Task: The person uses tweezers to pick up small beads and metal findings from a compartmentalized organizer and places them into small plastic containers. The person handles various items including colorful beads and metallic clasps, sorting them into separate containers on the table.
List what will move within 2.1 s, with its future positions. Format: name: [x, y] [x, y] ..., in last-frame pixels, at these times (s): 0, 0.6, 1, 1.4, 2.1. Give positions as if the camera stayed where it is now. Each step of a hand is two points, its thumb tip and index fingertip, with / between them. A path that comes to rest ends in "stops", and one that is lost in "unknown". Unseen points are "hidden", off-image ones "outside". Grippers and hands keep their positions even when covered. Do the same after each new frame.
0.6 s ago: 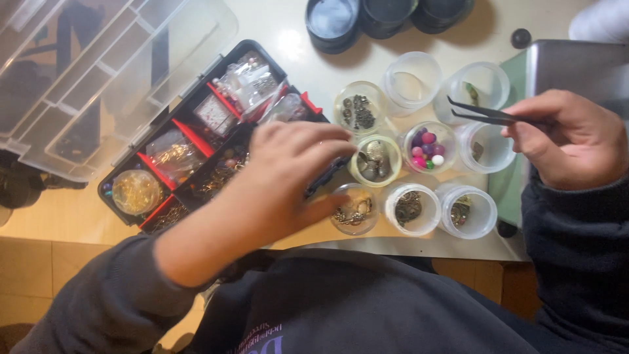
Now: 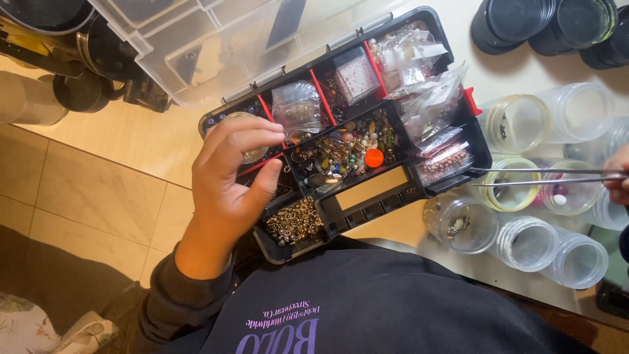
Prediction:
metal tweezers: [560, 176] outside outside outside outside
left hand: [276, 155]/[280, 141] [289, 147]/[296, 135] [318, 152]/[320, 140] [543, 176]/[551, 153] [593, 215]/[612, 207]
right hand: [612, 186]/[617, 188] outside/[611, 105] outside outside outside

